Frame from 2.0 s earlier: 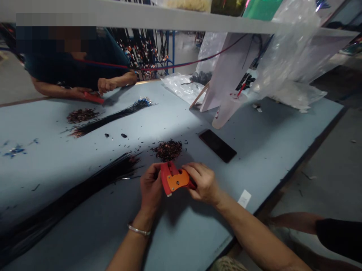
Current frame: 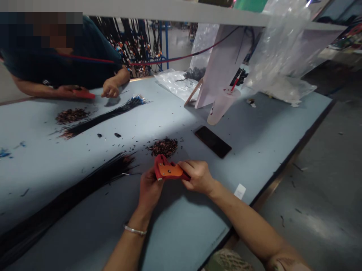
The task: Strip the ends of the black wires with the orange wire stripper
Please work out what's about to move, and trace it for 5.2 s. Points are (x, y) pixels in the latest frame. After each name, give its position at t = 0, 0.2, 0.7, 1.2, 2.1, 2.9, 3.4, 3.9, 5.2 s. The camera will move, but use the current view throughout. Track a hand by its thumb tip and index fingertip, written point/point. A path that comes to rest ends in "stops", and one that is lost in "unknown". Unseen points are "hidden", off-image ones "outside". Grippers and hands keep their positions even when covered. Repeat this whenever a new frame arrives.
orange wire stripper: (172, 171) (172, 169) (170, 166) (185, 163) (182, 167) (183, 168) (184, 168) (182, 168) (183, 164)
left hand: (170, 172)/(170, 169) (170, 171)/(169, 170) (163, 166)/(166, 165) (158, 164)/(159, 164) (160, 164)/(163, 165) (161, 166)/(164, 169) (161, 167)/(164, 170) (160, 167)/(163, 168) (156, 164)/(159, 165)
right hand: (182, 175)/(176, 166) (182, 174)/(177, 169) (178, 174)/(174, 165) (186, 176)/(178, 174) (186, 185)/(178, 182) (186, 185)/(182, 183) (185, 185)/(186, 185) (182, 185)/(188, 187) (183, 180)/(181, 180)

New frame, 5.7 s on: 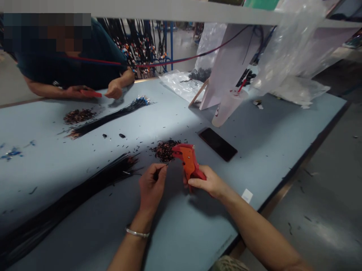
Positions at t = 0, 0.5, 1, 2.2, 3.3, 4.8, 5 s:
orange wire stripper: (190, 163) (174, 177) (173, 172) (170, 166) (178, 161) (179, 166) (179, 166)
thin black wire: (157, 174) hidden hidden hidden (147, 170) stops
left hand: (166, 167)/(167, 169) (169, 172)/(169, 171) (172, 171)/(172, 167) (168, 169)/(170, 167) (153, 164)/(157, 160) (155, 164)/(158, 164) (153, 165)/(156, 166)
right hand: (186, 182)/(186, 179) (186, 182)/(179, 169) (184, 177)/(177, 164) (181, 174)/(179, 169) (180, 176)/(171, 170) (178, 185)/(175, 183) (181, 183)/(174, 179)

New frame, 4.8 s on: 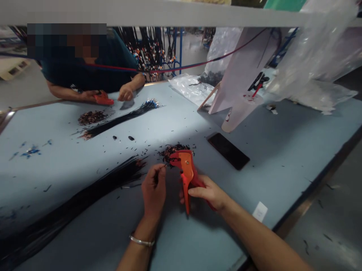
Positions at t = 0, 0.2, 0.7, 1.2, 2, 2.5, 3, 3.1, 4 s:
orange wire stripper: (188, 172) (188, 172) (187, 173) (190, 173) (196, 175) (195, 176) (198, 168) (199, 164) (196, 174)
thin black wire: (157, 175) (156, 175) (159, 176) (162, 176) stops
left hand: (163, 169)/(166, 169) (162, 169)/(164, 171) (164, 170)/(168, 170) (168, 170)/(171, 171) (171, 172)/(174, 175) stops
right hand: (187, 193)/(184, 190) (191, 191)/(182, 185) (192, 197)/(184, 192) (198, 196)/(189, 190) (205, 198)/(192, 190) (204, 200)/(192, 190) (203, 189)/(192, 179) (203, 186)/(193, 176) (204, 196)/(192, 187)

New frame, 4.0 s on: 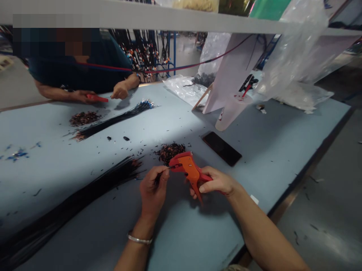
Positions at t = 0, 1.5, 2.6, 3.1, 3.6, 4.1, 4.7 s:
orange wire stripper: (191, 171) (188, 174) (184, 173) (182, 173) (182, 172) (189, 166) (185, 172)
thin black wire: (158, 177) (157, 179) (154, 179) (151, 178) (153, 176) (151, 177) (156, 176)
left hand: (167, 170)/(170, 173) (166, 170)/(169, 171) (163, 170)/(166, 170) (161, 169)/(163, 169) (163, 168)/(165, 168) (161, 168)/(163, 169) (165, 167)/(168, 169)
right hand: (200, 192)/(188, 184) (194, 194)/(188, 189) (184, 192)/(189, 192) (177, 192)/(187, 197) (180, 191)/(185, 192) (188, 188)/(188, 187) (187, 184)/(184, 177)

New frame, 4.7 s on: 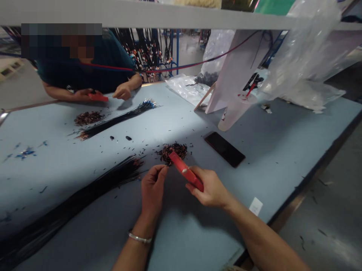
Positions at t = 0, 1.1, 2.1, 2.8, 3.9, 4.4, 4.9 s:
orange wire stripper: (187, 172) (177, 175) (176, 175) (173, 170) (196, 157) stops
left hand: (166, 167)/(169, 169) (176, 173)/(177, 170) (177, 174)/(177, 173) (171, 171)/(171, 173) (162, 171)/(160, 150) (161, 167)/(147, 149) (148, 167)/(151, 161)
right hand: (188, 185)/(185, 177) (185, 180)/(180, 165) (188, 179)/(181, 170) (183, 176)/(181, 173) (190, 174)/(187, 167) stops

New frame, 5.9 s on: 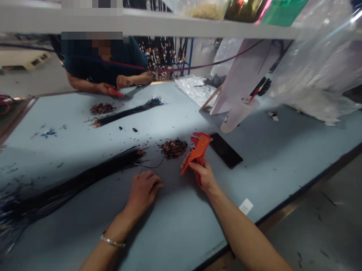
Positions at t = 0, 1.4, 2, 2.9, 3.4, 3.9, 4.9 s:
orange wire stripper: (198, 152) (197, 150) (180, 165) stops
thin black wire: (154, 167) (153, 158) (151, 160) (152, 164) stops
left hand: (161, 182)/(160, 184) (160, 155)/(161, 158) (160, 156)/(162, 158) (162, 161)/(163, 163) stops
right hand: (189, 162)/(188, 156) (189, 164)/(187, 156) (181, 181)/(175, 176) (183, 187)/(174, 180) (182, 185)/(175, 180) (183, 186)/(176, 181) (179, 184)/(177, 182)

